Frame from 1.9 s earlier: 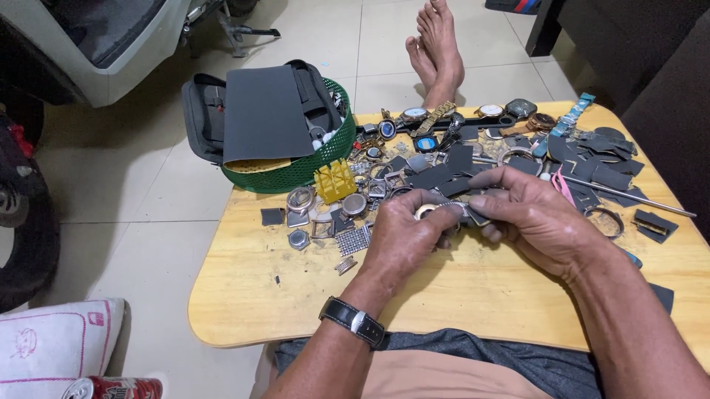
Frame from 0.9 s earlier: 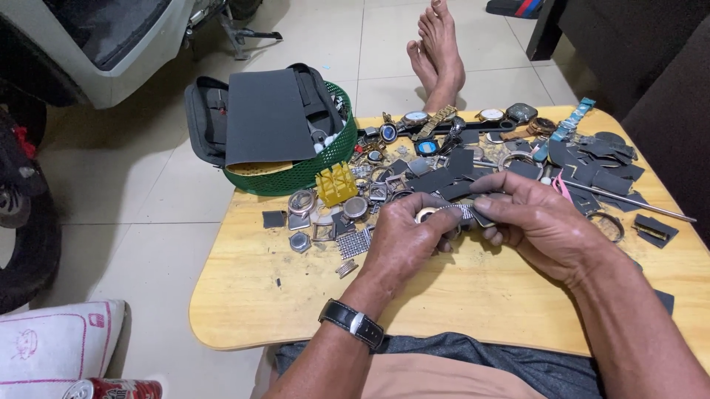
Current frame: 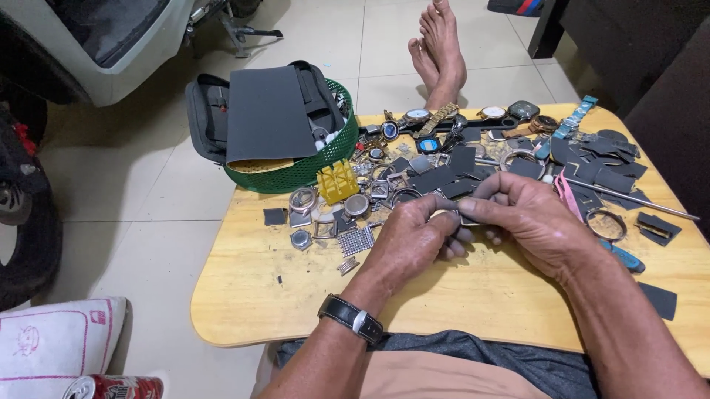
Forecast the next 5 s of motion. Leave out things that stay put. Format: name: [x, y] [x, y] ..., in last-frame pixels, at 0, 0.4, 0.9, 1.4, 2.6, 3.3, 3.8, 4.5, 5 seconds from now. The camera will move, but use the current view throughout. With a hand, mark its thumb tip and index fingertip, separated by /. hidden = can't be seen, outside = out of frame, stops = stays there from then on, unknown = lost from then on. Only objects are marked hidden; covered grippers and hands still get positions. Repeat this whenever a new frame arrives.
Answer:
gold watch case with silver mesh band: [448, 216] [460, 230] [455, 219] [456, 229] [451, 214] [454, 222] [453, 223] [456, 232] [456, 228]
small folded sandpaper piece: [467, 217] [462, 215] [487, 222] [462, 220] [492, 219] [474, 221] [459, 215] [464, 224] [478, 227]
left hand: [453, 219]/[466, 221] [452, 224]/[466, 229] [445, 215]/[461, 217] [448, 222]/[464, 228] [435, 211]/[451, 208] [450, 218]/[462, 222] [453, 224]/[466, 227] [446, 224]/[447, 199] [443, 219]/[448, 204]
right hand: [470, 207]/[475, 203] [464, 207]/[468, 204] [486, 209]/[481, 201] [462, 211]/[465, 205] [491, 205]/[481, 193] [474, 210]/[468, 201] [467, 210]/[469, 207] [466, 214]/[466, 203] [474, 211]/[468, 208]

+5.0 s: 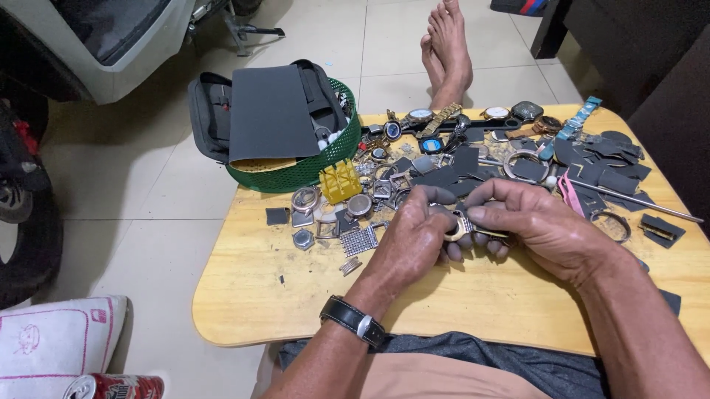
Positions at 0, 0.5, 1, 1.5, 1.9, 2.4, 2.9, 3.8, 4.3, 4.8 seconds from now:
gold watch case with silver mesh band: [459, 227] [461, 231] [457, 223] [460, 223] [462, 220] [461, 214] [454, 218] [453, 213] [453, 224] [453, 216]
small folded sandpaper piece: [481, 226] [469, 223] [486, 221] [472, 213] [471, 209] [494, 220] [475, 206] [487, 218] [463, 213] [480, 217]
left hand: [446, 218]/[451, 203] [447, 219]/[457, 208] [467, 229]/[469, 224] [466, 225]/[461, 230] [463, 222]/[460, 228] [455, 213]/[457, 218] [471, 224]/[469, 229] [465, 221]/[463, 226] [468, 233]/[472, 230] [461, 223]/[466, 227]
right hand: [477, 210]/[471, 207] [467, 209]/[467, 204] [491, 210]/[482, 202] [484, 208]/[483, 204] [486, 199]/[485, 196] [492, 202]/[485, 194] [487, 199]/[484, 195] [494, 207]/[489, 198] [471, 208]/[473, 200] [484, 206]/[482, 198]

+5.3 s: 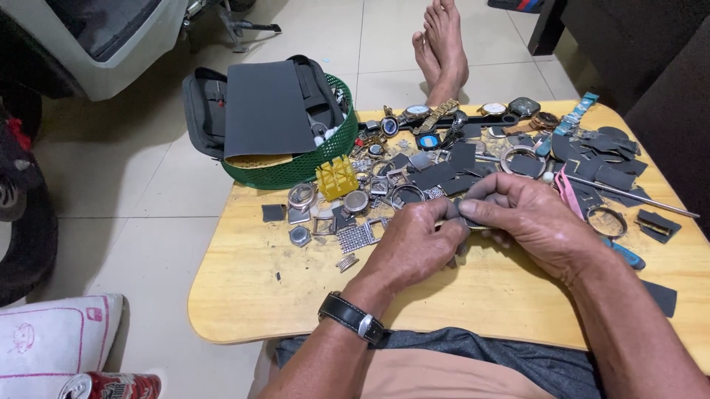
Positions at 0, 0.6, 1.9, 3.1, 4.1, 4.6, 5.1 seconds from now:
gold watch case with silver mesh band: [450, 224] [451, 220] [450, 217] [462, 212] [456, 213] [454, 212] [448, 210]
small folded sandpaper piece: [459, 213] [473, 216] [466, 220] [487, 211] [474, 202] [466, 201] [459, 203]
left hand: [460, 228]/[463, 241] [469, 235]/[466, 225] [457, 224]/[465, 228] [477, 221]/[470, 234] [464, 212]/[471, 207] [455, 216]/[466, 213] [454, 212]/[462, 212]
right hand: [469, 208]/[470, 201] [477, 212]/[476, 203] [467, 210]/[469, 203] [486, 196]/[481, 184] [473, 181]/[482, 181] [471, 183]/[481, 177] [468, 190]/[476, 173]

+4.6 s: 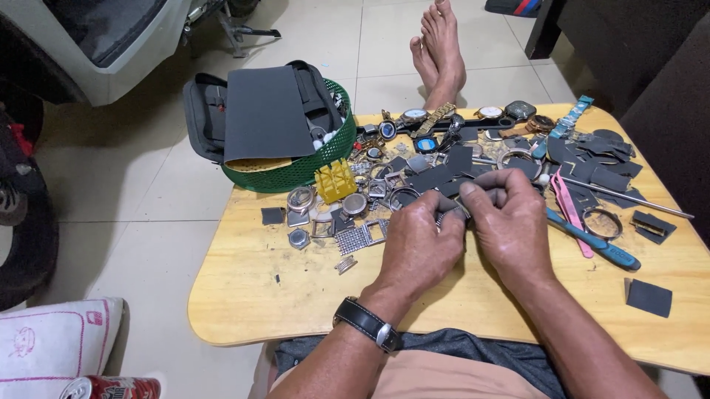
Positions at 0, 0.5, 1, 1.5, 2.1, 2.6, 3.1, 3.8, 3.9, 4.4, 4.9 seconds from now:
left hand: [452, 220]/[462, 217] [450, 217]/[458, 216] [451, 222]/[460, 219] [448, 218]/[456, 218] [451, 223]/[462, 222] [453, 219]/[464, 218] [442, 209]/[457, 194] [445, 217]/[451, 201] [446, 216]/[452, 200] [457, 212]/[463, 199] [458, 222]/[457, 205]
right hand: [467, 188]/[477, 182] [465, 194]/[472, 178] [477, 190]/[487, 174] [465, 200]/[470, 184] [473, 183]/[483, 172] [479, 183]/[490, 175] [455, 194]/[467, 179] [459, 194]/[461, 179] [458, 191]/[464, 178] [474, 202]/[478, 192] [466, 187]/[470, 178]

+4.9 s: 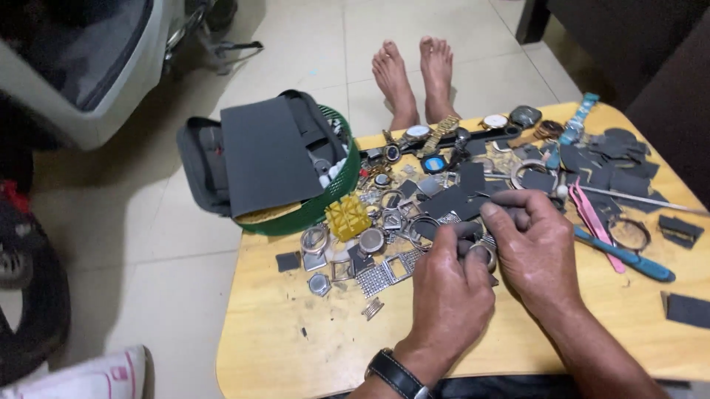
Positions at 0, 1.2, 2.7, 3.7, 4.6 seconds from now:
gold watch case with silver mesh band: [481, 252] [474, 251] [463, 240] stops
small folded sandpaper piece: [489, 224] [486, 230] [463, 229] [466, 227] [477, 220]
left hand: [479, 254]/[479, 234] [484, 263]/[481, 239] [463, 243]/[478, 240] [461, 244]/[480, 237] [470, 245]/[480, 236]
right hand: [488, 214]/[493, 203] [486, 214]/[493, 195] [464, 220]/[474, 193] [472, 212]/[482, 195] [484, 209]/[501, 189]

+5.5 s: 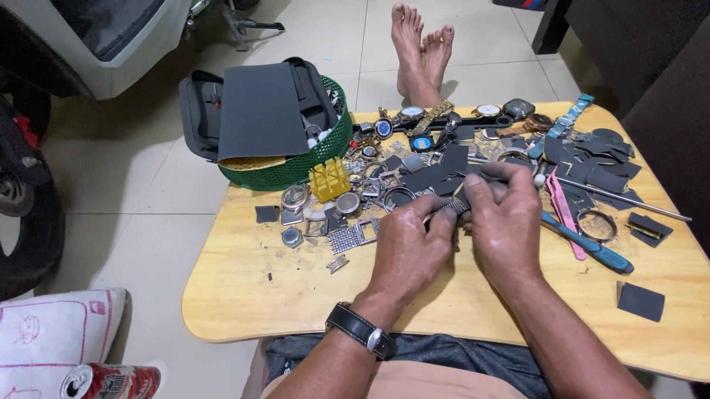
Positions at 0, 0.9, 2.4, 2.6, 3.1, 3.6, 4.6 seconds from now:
gold watch case with silver mesh band: [446, 212] [441, 211] [431, 207] [435, 209] [431, 207] [431, 212] [425, 212]
small folded sandpaper piece: [463, 193] [456, 200] [444, 204] [450, 198] [441, 203] [445, 205] [438, 207]
left hand: [444, 216]/[458, 211] [443, 217]/[456, 204] [433, 211]/[444, 201] [435, 211]/[446, 202] [436, 212]/[449, 203] [434, 214]/[448, 208] [428, 215]/[440, 211]
right hand: [474, 182]/[487, 167] [461, 187]/[473, 176] [459, 193]/[466, 188] [468, 190]/[471, 187] [453, 192]/[460, 188] [455, 195]/[459, 192] [443, 202]/[447, 198]

